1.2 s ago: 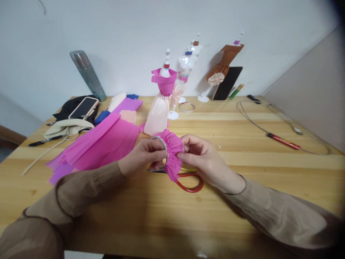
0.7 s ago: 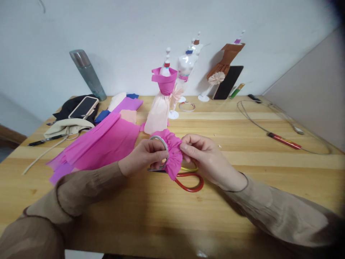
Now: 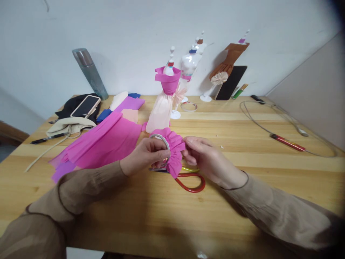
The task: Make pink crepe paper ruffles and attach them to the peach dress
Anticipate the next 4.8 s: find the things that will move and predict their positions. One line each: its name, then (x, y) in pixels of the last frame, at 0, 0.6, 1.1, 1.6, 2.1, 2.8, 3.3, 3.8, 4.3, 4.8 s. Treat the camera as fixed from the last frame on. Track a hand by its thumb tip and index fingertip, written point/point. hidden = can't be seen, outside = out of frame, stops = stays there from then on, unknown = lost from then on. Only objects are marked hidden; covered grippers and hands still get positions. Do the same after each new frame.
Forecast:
left hand: (176, 152)/(163, 163) (177, 154)/(166, 162) (176, 153)/(165, 164) (178, 151)/(165, 160) (173, 149)/(164, 159) (176, 151)/(162, 163) (176, 152)/(162, 163) (175, 150)/(162, 161) (176, 152)/(163, 163) (170, 145)/(163, 161)
right hand: (184, 139)/(188, 155) (175, 154)/(180, 154) (179, 149)/(185, 154) (178, 147)/(185, 154) (175, 149)/(177, 150) (175, 153)/(176, 155) (175, 154)/(175, 155) (185, 141)/(184, 148) (174, 152)/(175, 159) (171, 158)/(175, 159)

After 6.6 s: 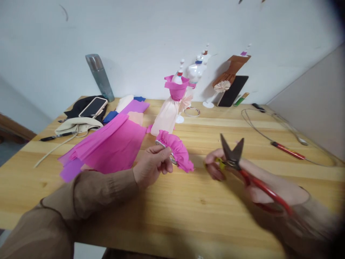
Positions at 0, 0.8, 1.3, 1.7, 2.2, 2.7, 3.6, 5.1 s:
pink crepe paper ruffle: (178, 149) (180, 154) (180, 154) (180, 155) (179, 154) (179, 153) (179, 153) (181, 178)
white tape roll: (166, 152) (169, 154) (169, 154) (169, 154) (168, 154) (166, 151) (165, 150) (174, 152)
red and yellow scissors: hidden (205, 174) (205, 174) (205, 173) (206, 174) (209, 172) (198, 179) (194, 178)
left hand: (174, 148)/(166, 161) (181, 156)/(174, 169) (181, 157)/(174, 170) (182, 157)/(174, 171) (182, 157)/(175, 169) (181, 157)/(174, 167) (180, 158)/(170, 168) (175, 170)/(170, 173)

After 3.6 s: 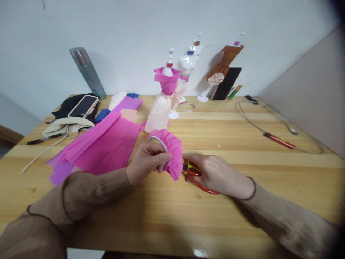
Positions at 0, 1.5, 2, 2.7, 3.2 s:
pink crepe paper ruffle: (172, 150) (175, 175) (179, 159) (172, 155) (171, 149)
white tape roll: (158, 147) (168, 149) (180, 143) (180, 135) (180, 136)
left hand: (174, 155)/(164, 166) (169, 167)/(164, 171) (157, 137)/(157, 144) (166, 149)/(160, 154) (161, 145)/(155, 149)
right hand: (190, 171)/(184, 164) (181, 165)/(172, 166) (194, 150)/(190, 155) (187, 142)/(184, 147) (187, 141)/(181, 146)

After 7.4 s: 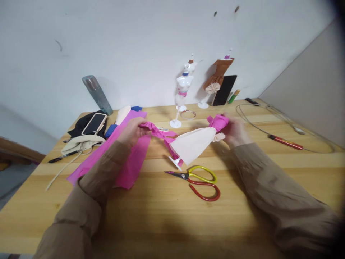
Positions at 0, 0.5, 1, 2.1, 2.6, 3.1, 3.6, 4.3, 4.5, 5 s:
pink crepe paper ruffle: (155, 131) (143, 118) (137, 114) (183, 210) (185, 215) (167, 182) (165, 169) (174, 179) (178, 186) (190, 194)
white tape roll: (162, 130) (150, 133) (148, 129) hidden (191, 251) (167, 203) (165, 187) (199, 205) (204, 207) (211, 206)
mini mannequin in peach and pink dress: (201, 139) (196, 140) (195, 142) (194, 145) stops
left hand: (147, 122)/(148, 124) (134, 114)/(135, 115) (125, 107)/(125, 108) (182, 180)/(175, 182) (183, 184)/(172, 187) (172, 162)/(166, 165) (166, 150)/(164, 154) (161, 146)/(157, 149) (164, 153)/(160, 155) (163, 162)/(158, 165)
right hand: (219, 115)/(223, 115) (213, 120)/(212, 119) (214, 120)/(210, 125) unknown

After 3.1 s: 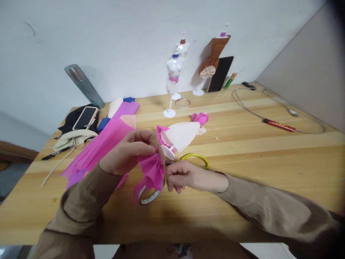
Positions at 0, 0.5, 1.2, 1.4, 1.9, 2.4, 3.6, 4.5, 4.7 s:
pink crepe paper ruffle: (152, 171) (151, 159) (165, 168) (169, 174) (180, 180) (182, 187) (188, 195) (192, 206) (191, 207)
white tape roll: (151, 192) (155, 176) (189, 191) (194, 192) (200, 191) (200, 189) hidden (195, 200) (197, 205)
left hand: (157, 151)/(151, 154) (152, 140)/(150, 144) (150, 136)/(146, 140) (154, 143)/(151, 146) (155, 153)/(151, 156) (160, 155)/(164, 156) (182, 189)/(169, 195) (181, 182)/(167, 190) (175, 182)/(166, 190)
right hand: (165, 180)/(171, 187) (162, 184)/(162, 176) (175, 174)/(170, 182) (175, 176)/(174, 184) (180, 182)/(188, 193) (179, 185)/(201, 186) unknown

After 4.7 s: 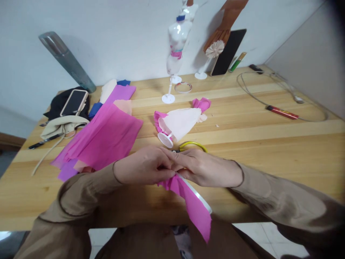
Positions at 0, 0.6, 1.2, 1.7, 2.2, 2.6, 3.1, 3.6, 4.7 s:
pink crepe paper ruffle: (189, 196) (188, 200) (186, 186) (199, 166) (188, 131) (180, 135) (181, 129) stops
white tape roll: (195, 194) (192, 187) (189, 172) (188, 145) (168, 117) (164, 115) (162, 114) stops
left hand: (173, 171)/(162, 179) (173, 180)/(160, 182) (180, 178)/(166, 185) (179, 159)/(176, 169) (165, 133)/(164, 135) (162, 129)/(160, 133) (161, 128)/(159, 133) (161, 126)/(158, 130) (161, 125)/(157, 134)
right hand: (175, 171)/(156, 147) (175, 174)/(156, 149) (173, 166)/(158, 145) (226, 115)/(212, 132) (204, 127)/(209, 125) (196, 149)/(189, 145) (178, 125)/(190, 113) (173, 129)/(177, 135) (175, 126)/(179, 131)

